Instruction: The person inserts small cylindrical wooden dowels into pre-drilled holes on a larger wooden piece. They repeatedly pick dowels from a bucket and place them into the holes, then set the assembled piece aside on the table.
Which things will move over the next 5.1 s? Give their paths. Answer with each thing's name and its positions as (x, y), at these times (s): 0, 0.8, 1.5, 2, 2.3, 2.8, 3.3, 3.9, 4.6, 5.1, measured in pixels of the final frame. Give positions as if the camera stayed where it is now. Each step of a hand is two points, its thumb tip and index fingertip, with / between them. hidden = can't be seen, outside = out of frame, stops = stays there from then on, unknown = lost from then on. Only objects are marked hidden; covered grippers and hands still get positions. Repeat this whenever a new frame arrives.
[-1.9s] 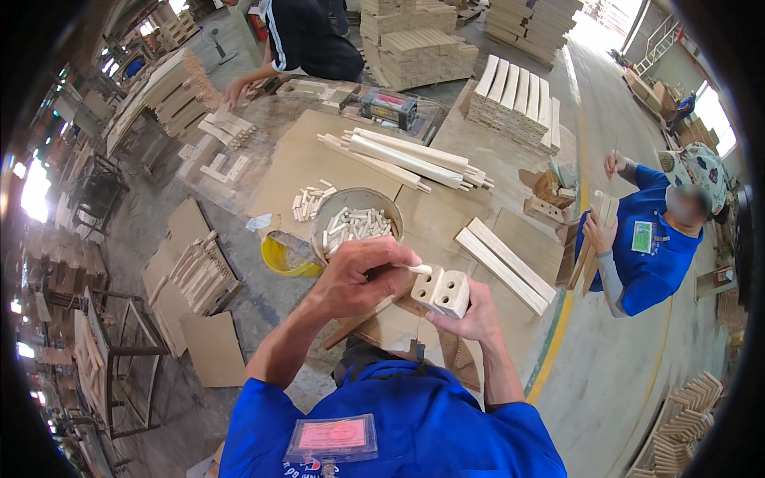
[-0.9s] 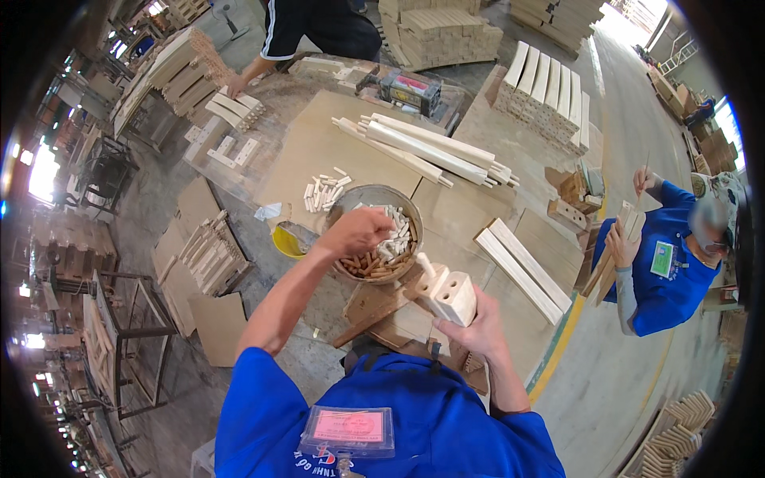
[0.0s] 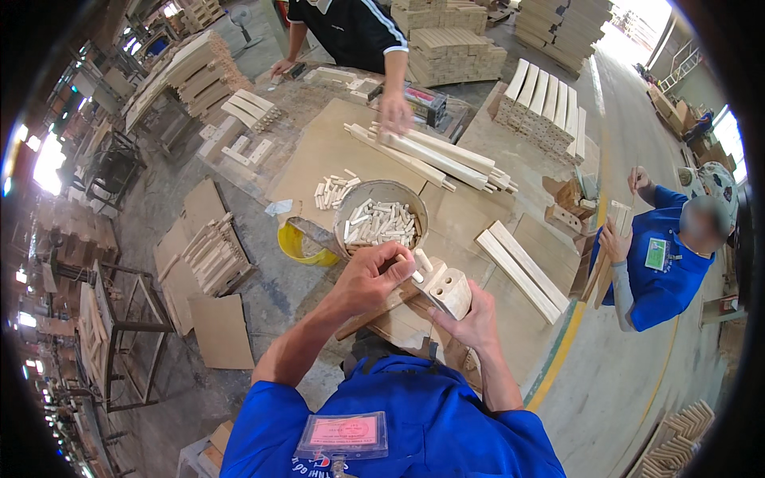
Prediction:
pair of curved wooden slats with drilled ends: (447, 290) (446, 277) (433, 298) (427, 303) (426, 310) (443, 290) (448, 284) (454, 285) (440, 292) (438, 283)
small wooden dowel: (414, 274) (417, 256) hidden hidden hidden hidden hidden hidden hidden hidden
small wooden dowel: hidden hidden (412, 280) (407, 284) (409, 287) (431, 267) (445, 257) (454, 257) hidden hidden
small wooden dowel: hidden hidden hidden hidden hidden hidden (384, 239) (381, 229) (412, 282) (412, 264)
left hand: (414, 264)/(413, 268) (398, 235)/(400, 229) (403, 282)/(406, 273) (407, 280)/(405, 276) (410, 284)/(410, 279) (382, 244)/(382, 242) (382, 242)/(388, 233) (377, 232)/(377, 229) (405, 277)/(405, 270) (411, 268)/(407, 261)
right hand: (434, 311)/(446, 284) (440, 296)/(454, 272) (425, 318)/(435, 287) (429, 317)/(430, 289) (421, 329)/(427, 298) (435, 312)/(445, 285) (435, 308)/(446, 277) (438, 307)/(453, 276) (429, 307)/(442, 278) (435, 297)/(445, 270)

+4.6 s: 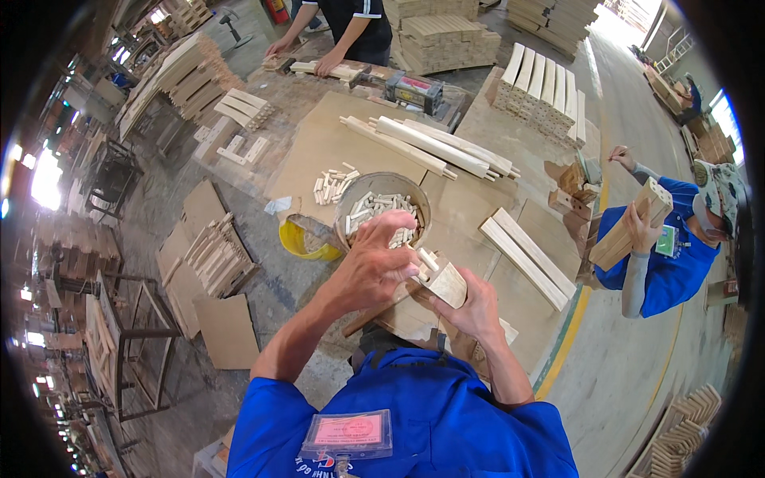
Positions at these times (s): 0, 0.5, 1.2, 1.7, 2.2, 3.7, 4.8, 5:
pair of curved wooden slats with drilled ends: (446, 284) (444, 276) (450, 270) (451, 277) (497, 288) (556, 290) (486, 271) (476, 276)
brown wooden striking stick: (380, 311) (380, 311) (380, 311) (398, 294) (409, 284) (412, 286) (402, 287) (402, 287)
small wooden dowel: (417, 277) (416, 258) (427, 247) (432, 256) hidden hidden hidden hidden
left hand: (410, 273)/(409, 265) (416, 262)/(410, 255) (427, 245)/(421, 240) (438, 259)/(430, 259) (413, 301)/(404, 282) (414, 309)/(402, 284) (382, 210)/(381, 206) (379, 212)/(379, 212)
right hand: (436, 301)/(448, 270) (441, 290)/(450, 262) (444, 283)/(459, 254) (435, 287)/(454, 262) (478, 301)/(491, 267) (615, 291)/(616, 272) (481, 301)/(486, 266) (472, 305)/(477, 270)

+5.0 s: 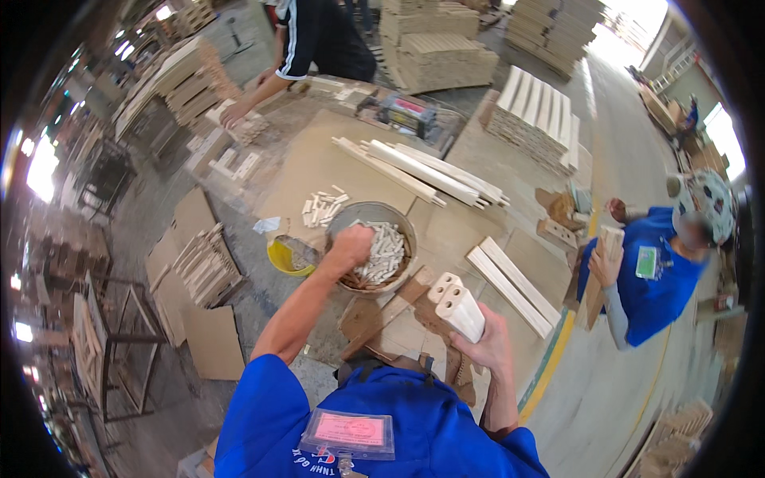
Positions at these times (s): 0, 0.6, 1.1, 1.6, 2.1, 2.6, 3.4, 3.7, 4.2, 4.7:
pair of curved wooden slats with drilled ends: (459, 308) (429, 338) (427, 326) (450, 317) (430, 325) (423, 319) (423, 323) (435, 311) (432, 319) (422, 333)
small wooden dowel: hidden (401, 316) (405, 297) (436, 283) (412, 293) hidden hidden hidden hidden hidden
small wooden dowel: hidden hidden hidden (391, 249) (399, 306) (393, 290) (399, 294) (411, 275) hidden hidden
small wooden dowel: hidden hidden hidden hidden hidden hidden hidden hidden (403, 289) (403, 314)
left hand: (366, 238)/(366, 238) (395, 313)/(396, 306) (381, 252)/(382, 249) (387, 253)/(391, 248) (399, 311)/(402, 304) (397, 294)/(398, 294) (401, 300)/(405, 296) (353, 239)/(353, 237) (384, 284)/(390, 277) (390, 319)/(399, 312)
right hand: (454, 336)/(460, 302) (431, 358)/(427, 322) (429, 348)/(430, 315) (442, 344)/(448, 317) (431, 343)/(433, 312) (429, 338)/(436, 306) (429, 339)/(437, 309) (432, 335)/(443, 305) (429, 345)/(435, 318) (425, 355)/(425, 322)

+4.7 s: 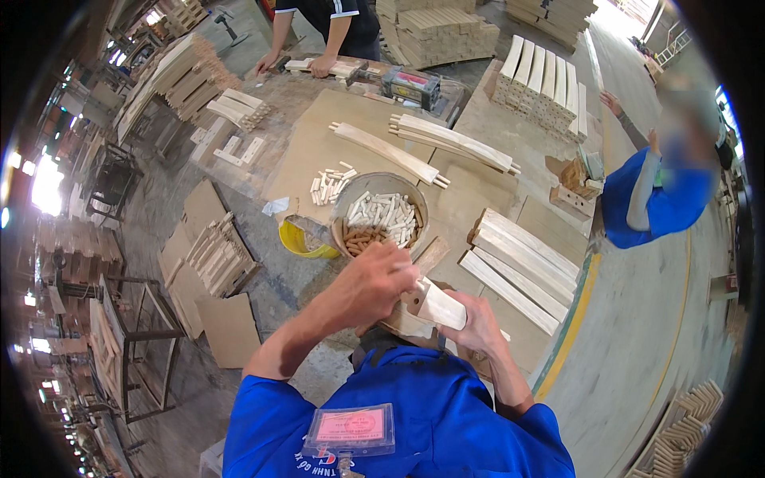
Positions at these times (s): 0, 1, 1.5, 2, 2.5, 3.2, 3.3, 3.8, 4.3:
pair of curved wooden slats with drilled ends: (438, 306) (465, 289) (444, 289) (445, 275) (440, 275) (491, 284) (504, 301) (491, 298) (471, 172)
brown wooden striking stick: (409, 277) (409, 277) hidden hidden hidden (403, 285) (401, 241) (441, 258) (341, 194)
small wooden dowel: (416, 284) (453, 253) hidden hidden hidden hidden hidden hidden hidden
left hand: (403, 290)/(412, 282) (386, 220)/(386, 215) (411, 265)/(410, 262) (418, 257)/(418, 252) (417, 253)/(420, 248) (397, 314)/(386, 299) (382, 304)/(372, 284) (366, 293)/(366, 270) (348, 279)/(340, 267)
right hand: (442, 329)/(441, 295) (455, 319)/(462, 289) (441, 308)/(449, 276) (448, 295)/(458, 263) (440, 294)/(452, 263) (475, 310)/(482, 276) (481, 311)/(488, 283) (471, 315)/(476, 282) (459, 190)/(457, 162)

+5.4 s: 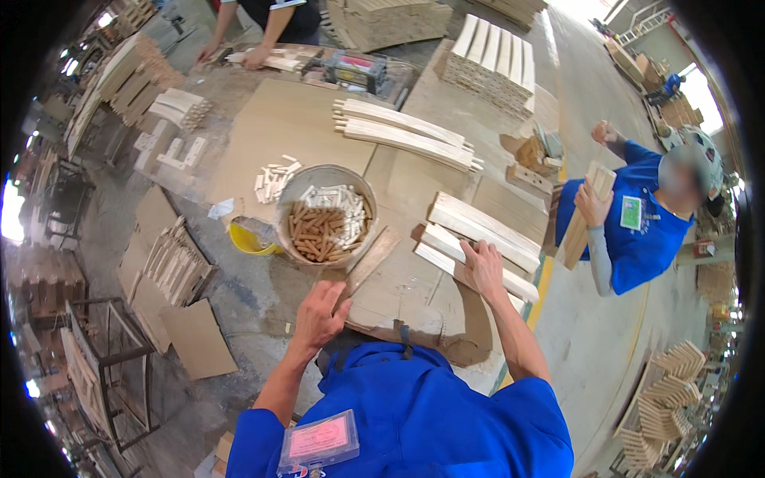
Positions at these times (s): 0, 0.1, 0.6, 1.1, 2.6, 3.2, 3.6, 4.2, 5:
pair of curved wooden slats with drilled ends: (478, 264) (477, 272) (470, 273) (424, 286) (421, 270) (402, 271) (405, 274) (402, 269) (409, 280)
small wooden dowel: hidden hidden hidden (390, 264) (394, 230) (370, 240) (378, 253) hidden hidden
left hand: (346, 301)/(339, 283) (338, 278)/(331, 263) (332, 222)/(334, 220) (377, 259)/(375, 254) (331, 219)/(329, 216) (360, 251)/(364, 244) (371, 263)/(369, 254) (367, 251)/(371, 254) (352, 234)/(358, 225)
right hand: (468, 263)/(463, 243) (463, 274)/(463, 251) (443, 280)/(452, 254) (427, 308)/(429, 277) (416, 297)/(422, 258) (399, 292)/(409, 259) (405, 295)/(415, 267) (411, 289)/(414, 256) (409, 304)/(413, 271)

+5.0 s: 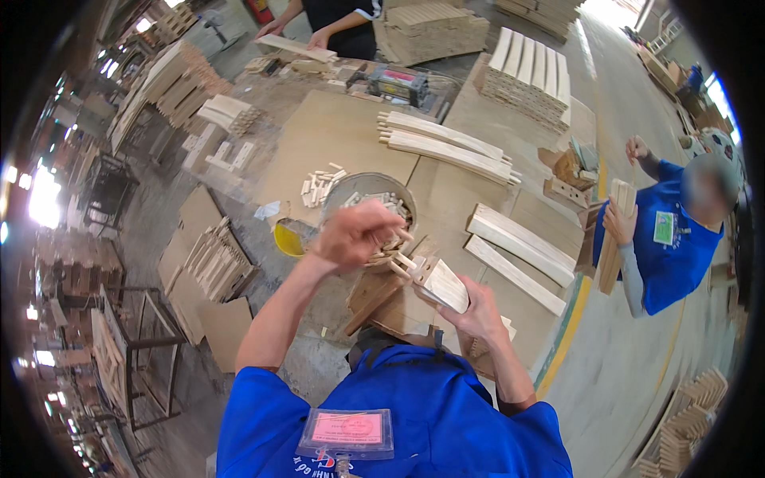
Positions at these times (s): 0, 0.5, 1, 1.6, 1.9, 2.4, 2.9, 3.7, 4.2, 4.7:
pair of curved wooden slats with drilled ends: (442, 284) (425, 302) (426, 304) (443, 279) (442, 279) (433, 283) (435, 287) (472, 282) (455, 288) (456, 283)
small wooden dowel: (403, 233) (392, 287) (395, 281) (424, 253) (429, 247) hidden hidden hidden hidden hidden
small wooden dowel: hidden hidden hidden hidden (370, 214) (399, 276) (402, 269) (448, 265) (432, 282) (432, 275)
left hand: (391, 237)/(397, 229) (392, 289)/(390, 283) (391, 285)/(388, 278) (384, 244)/(385, 238) (379, 223)/(383, 216) (397, 262)/(392, 259) (403, 257)/(395, 252) (405, 295)/(395, 269) (420, 286)/(428, 272) (428, 274)/(427, 268)
right hand: (441, 309)/(448, 278) (436, 317)/(431, 286) (432, 322)/(430, 286) (440, 306)/(448, 276) (437, 306)/(447, 277) (431, 306)/(441, 275) (430, 306)/(439, 275) (456, 310)/(469, 274) (444, 314)/(456, 281) (444, 304)/(458, 273)

